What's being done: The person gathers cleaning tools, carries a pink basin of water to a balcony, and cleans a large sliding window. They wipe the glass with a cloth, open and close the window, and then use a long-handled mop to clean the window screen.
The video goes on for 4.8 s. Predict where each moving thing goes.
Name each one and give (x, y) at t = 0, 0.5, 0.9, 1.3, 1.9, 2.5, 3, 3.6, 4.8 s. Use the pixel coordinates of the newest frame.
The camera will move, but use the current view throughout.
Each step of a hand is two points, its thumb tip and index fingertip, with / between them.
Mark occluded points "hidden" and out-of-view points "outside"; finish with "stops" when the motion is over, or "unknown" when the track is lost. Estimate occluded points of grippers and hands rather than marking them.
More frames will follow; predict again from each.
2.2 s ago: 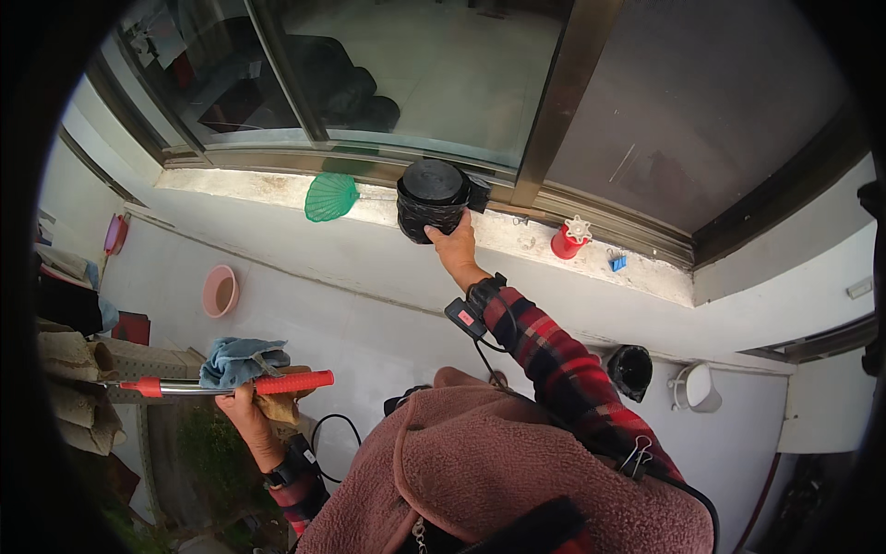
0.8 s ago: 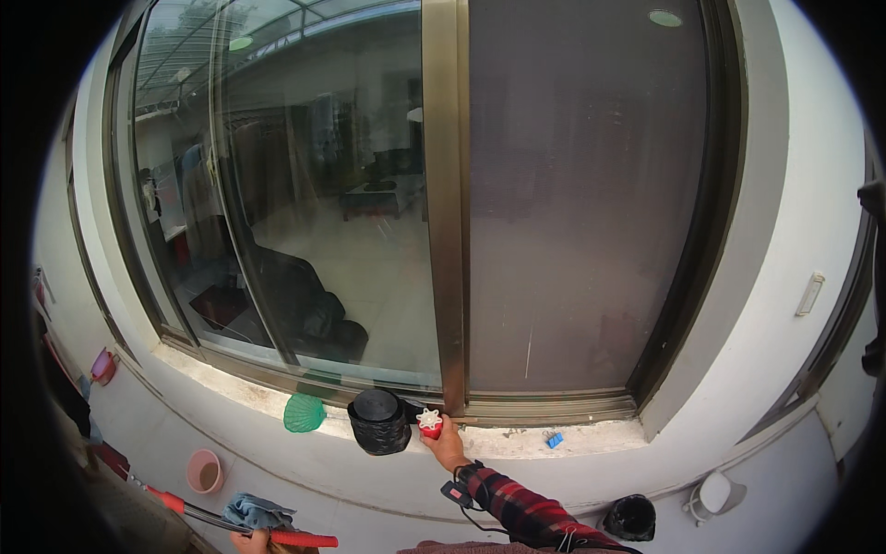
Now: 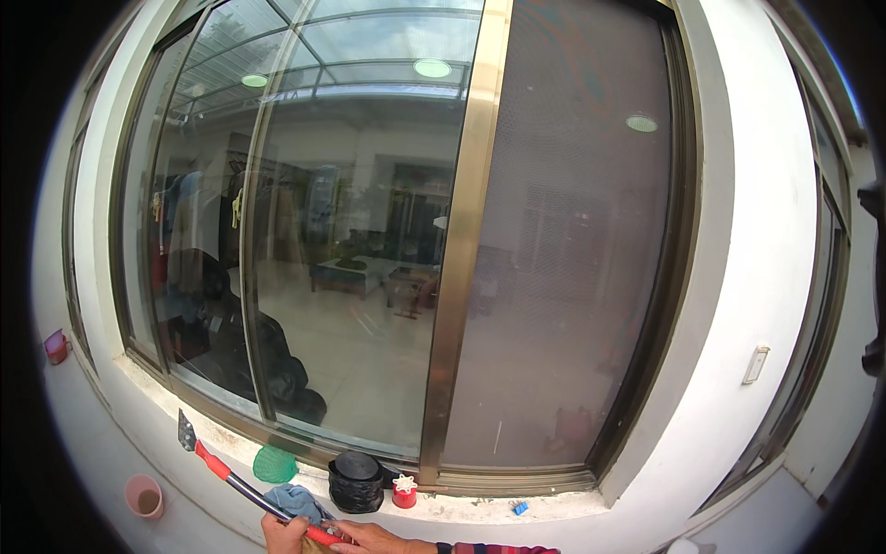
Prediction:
red-handled metal scraper: (253, 494) (252, 514) (262, 488) (247, 471) (222, 444) (230, 445) (226, 445) (203, 432) hidden
bunch of blue and tan cloths: (299, 514) (292, 541) outside (200, 551) (165, 471) (196, 421) (191, 417) (185, 415) hidden
left hand: (299, 518)/(298, 512) (302, 533)/(291, 521) outside (189, 538)/(192, 546) (151, 458)/(161, 456) (200, 424)/(197, 427) (187, 428)/(184, 427) (92, 466)/(96, 474) (65, 353)/(66, 358)
right hand: (334, 550)/(331, 532) outside/(336, 541) (323, 529)/(323, 520) (303, 505)/(298, 487) (276, 477)/(264, 461) (283, 480)/(279, 463) (275, 472)/(273, 454) (157, 449)/(156, 441) (99, 350)/(102, 348)

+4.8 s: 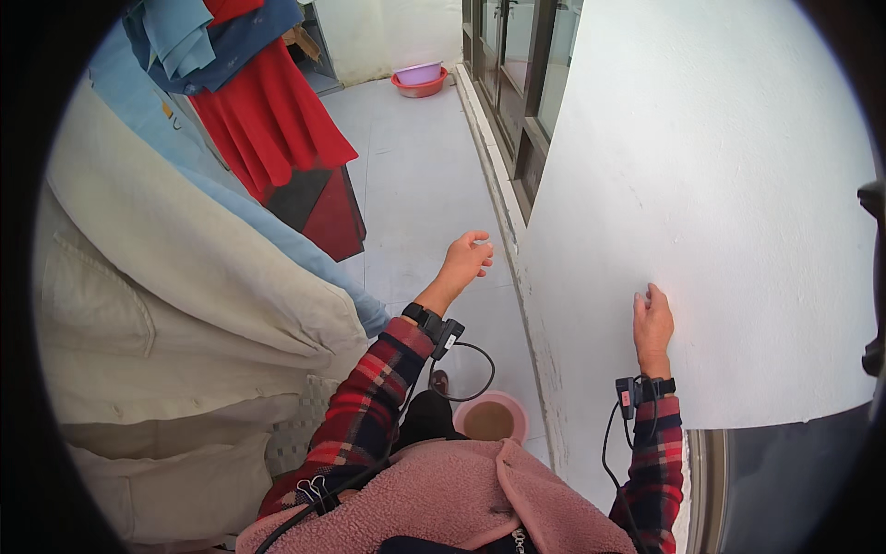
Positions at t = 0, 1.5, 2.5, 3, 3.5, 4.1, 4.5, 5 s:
long-handled flat mop with green grip: hidden (227, 285) (227, 285) (227, 285) (227, 285) (233, 295) (236, 298) (244, 289)
left hand: (491, 243)/(488, 237) (344, 175)/(342, 185) (327, 191)/(333, 200) (291, 209)/(297, 204) (297, 188)/(301, 189) (282, 146)/(288, 146) (293, 145)/(297, 145) (289, 160)/(292, 162)
right hand: (641, 298)/(651, 287) (476, 157)/(479, 160) (351, 110)/(354, 111) (274, 139)/(274, 140) (191, 202)/(184, 205) (151, 250)/(149, 255) (153, 251)/(154, 253) (192, 214)/(191, 219)

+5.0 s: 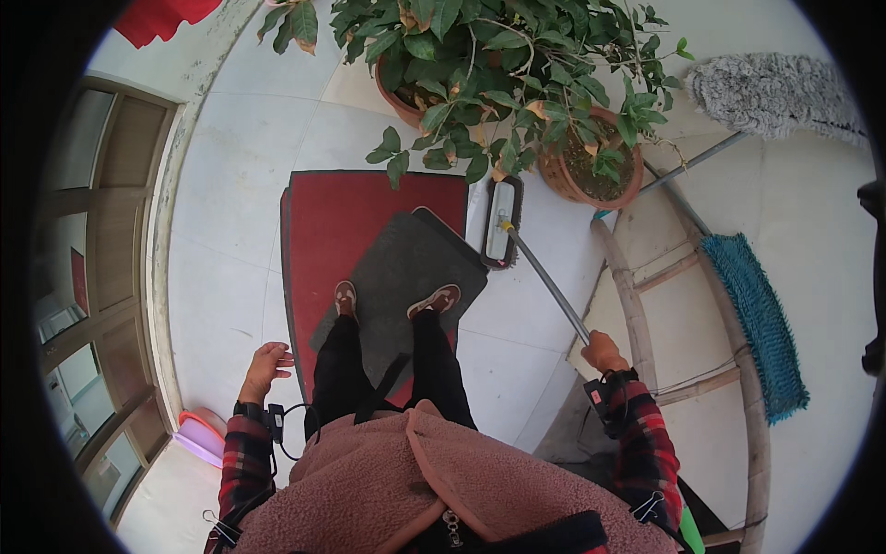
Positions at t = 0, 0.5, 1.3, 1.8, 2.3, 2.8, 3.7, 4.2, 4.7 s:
long-handled flat mop with green grip: (507, 226) (316, 217) (193, 266) (189, 222) (264, 122) (246, 92) (288, 22) (308, 8) outside
left hand: (283, 345)/(288, 347) (296, 308)/(307, 314) (214, 275)/(219, 284) (197, 217)/(204, 227) (144, 176)/(158, 176) (119, 90)/(126, 76) (128, 117)/(129, 125) (161, 17)/(166, 19) unknown
right hand: (586, 348)/(590, 342) (444, 342)/(458, 333) (310, 339)/(323, 329) (247, 261)/(249, 244) (201, 192)/(210, 188) (133, 223)/(137, 219) (173, 92)/(181, 91) (199, 34)/(203, 34) outside

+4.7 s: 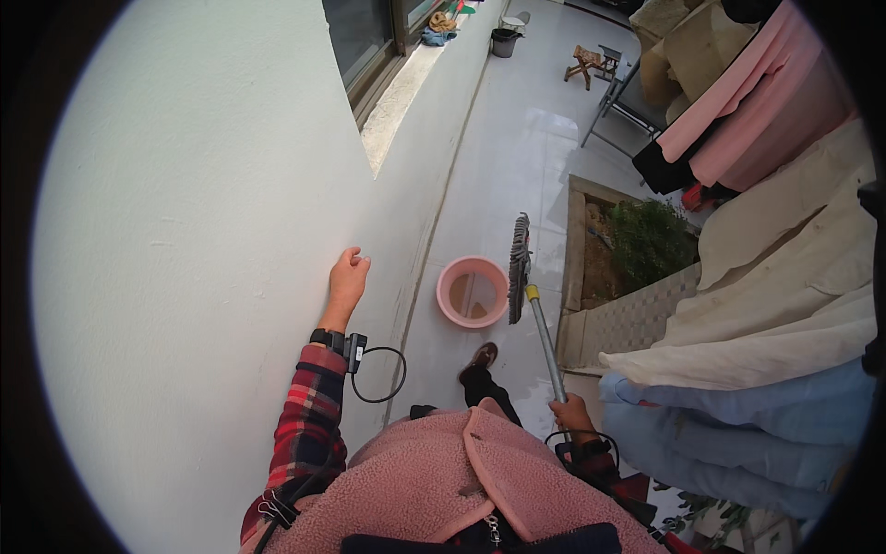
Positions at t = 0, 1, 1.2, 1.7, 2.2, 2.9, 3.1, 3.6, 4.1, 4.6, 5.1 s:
long-handled flat mop with green grip: (530, 289) (569, 164) (564, 142) (541, 58) outside outside outside outside hidden outside outside
left hand: (365, 261)/(357, 253) (524, 105)/(519, 112) (531, 90)/(527, 99) (527, 46)/(524, 55) (536, 5)/(529, 8) outside outside outside outside stops
right hand: (550, 406)/(555, 408) (589, 240)/(594, 246) (583, 204)/(588, 210) (553, 112)/(557, 117) (541, 28)/(543, 28) outside (507, 1)/(509, 4) outside outside outside outside

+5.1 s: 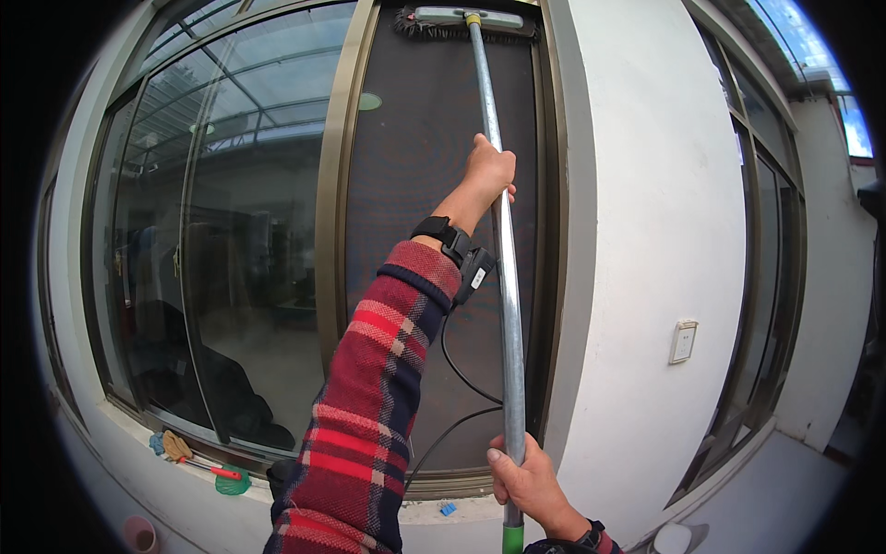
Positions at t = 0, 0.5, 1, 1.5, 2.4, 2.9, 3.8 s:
long-handled flat mop with green grip: (472, 19) (483, 30) (500, 29) (505, 52) (473, 27) outside outside
left hand: (504, 158)/(486, 144) (505, 157)/(485, 144) (514, 190)/(493, 176) (544, 271)/(509, 243) (617, 288)/(595, 259) (541, 142)/(536, 149) (471, 133)/(440, 122)
right hand: (491, 451)/(496, 450) (484, 460)/(487, 461) (512, 514)/(514, 513) outside outside outside outside

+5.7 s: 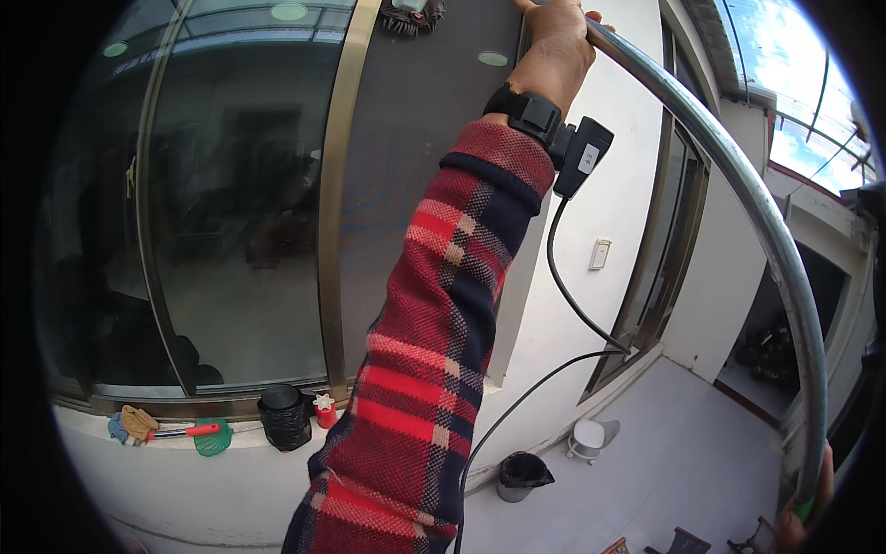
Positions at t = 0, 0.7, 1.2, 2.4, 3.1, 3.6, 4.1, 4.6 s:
long-handled flat mop with green grip: (413, 11) (436, 108) (443, 239) (445, 214) (517, 8) outside (566, 3) (597, 15)
left hand: outside (598, 273)/(533, 252) (593, 402)/(537, 388) (641, 416)/(591, 399) (625, 200)/(571, 167) (556, 104)/(509, 73) (542, 109)/(511, 71) (581, 134)/(542, 98)

